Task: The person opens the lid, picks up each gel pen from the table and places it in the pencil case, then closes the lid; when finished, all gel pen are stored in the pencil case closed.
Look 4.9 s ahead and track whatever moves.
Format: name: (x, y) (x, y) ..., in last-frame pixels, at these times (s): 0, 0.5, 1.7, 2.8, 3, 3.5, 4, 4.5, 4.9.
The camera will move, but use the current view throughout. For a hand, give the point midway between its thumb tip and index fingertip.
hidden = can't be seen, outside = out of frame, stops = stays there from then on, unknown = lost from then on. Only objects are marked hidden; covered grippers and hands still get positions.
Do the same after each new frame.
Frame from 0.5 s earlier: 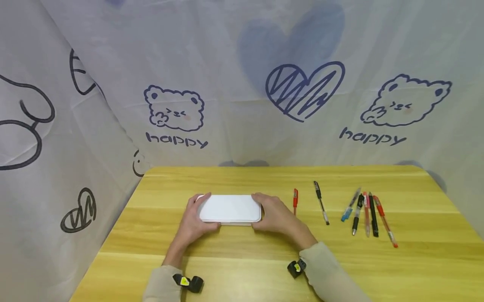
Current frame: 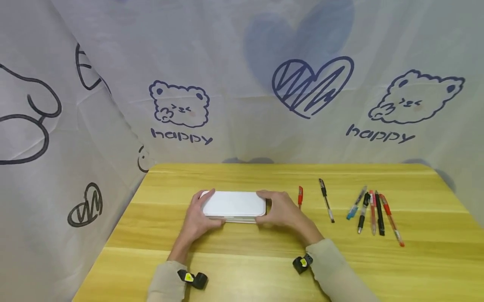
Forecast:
red capped gel pen: (300, 201) (300, 201) (300, 201) (293, 202) (294, 194) (286, 190) (265, 190) (244, 194) (238, 203)
left hand: (219, 202) (209, 200) (212, 204) stops
right hand: (254, 203) (260, 200) (261, 194) (288, 199) (288, 191) (283, 189) (267, 192) (249, 193) (241, 198)

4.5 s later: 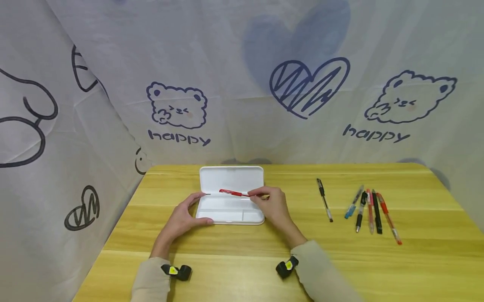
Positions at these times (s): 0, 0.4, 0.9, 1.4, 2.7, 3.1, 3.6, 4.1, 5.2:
red capped gel pen: (243, 195) (237, 203) (236, 207) stops
black capped gel pen with clear barrel: (324, 200) (324, 200) (324, 200) (324, 200) (325, 199) (319, 197) (313, 186) (288, 185) (240, 201)
right hand: (248, 194) (240, 199) (239, 200) (252, 193) (316, 188) (314, 193) (307, 182) (287, 187) (246, 198)

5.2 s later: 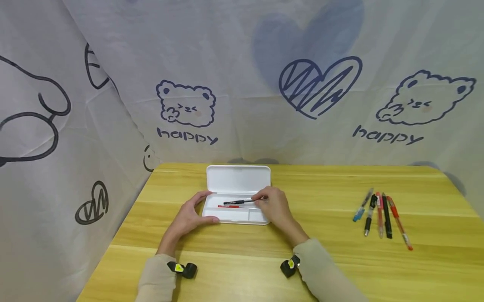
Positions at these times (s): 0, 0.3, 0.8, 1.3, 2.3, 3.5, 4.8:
red capped gel pen: (399, 223) (399, 223) (399, 223) (399, 223) hidden (407, 206) (320, 198)
right hand: (252, 198) (249, 200) (251, 198) (273, 188) (360, 180) (391, 196) (315, 197)

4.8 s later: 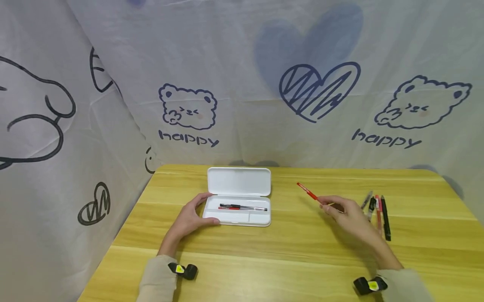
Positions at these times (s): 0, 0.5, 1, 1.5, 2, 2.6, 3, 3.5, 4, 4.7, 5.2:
red capped gel pen: (320, 200) (298, 194) (276, 190) (251, 194) (246, 201) stops
right hand: (315, 200) (295, 192) (276, 188) (255, 192) (247, 198) (247, 198) (258, 194) (282, 190) (315, 185) (361, 185) (375, 201)

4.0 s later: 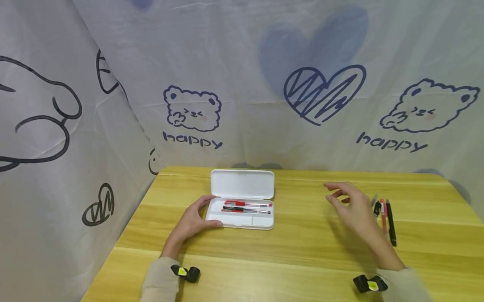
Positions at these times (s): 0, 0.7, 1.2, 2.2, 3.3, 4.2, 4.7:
solid black gel pen: (391, 223) (391, 223) (392, 223) (379, 196) (302, 201) (250, 203) (246, 206)
right hand: (319, 188) (366, 189) (380, 205) (371, 194) (301, 198) (255, 199) (251, 201)

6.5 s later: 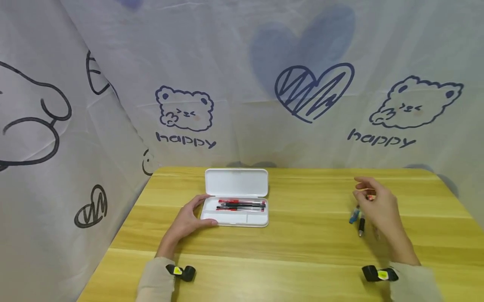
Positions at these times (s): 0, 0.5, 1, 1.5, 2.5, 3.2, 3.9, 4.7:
pink translucent gel pen: (375, 230) (375, 218) (380, 212) (378, 194) (306, 195) (261, 195) (240, 202) (241, 203)
right hand: (347, 183) (362, 201) (373, 208) (369, 189) (305, 195) (266, 192) (245, 198) (258, 193)

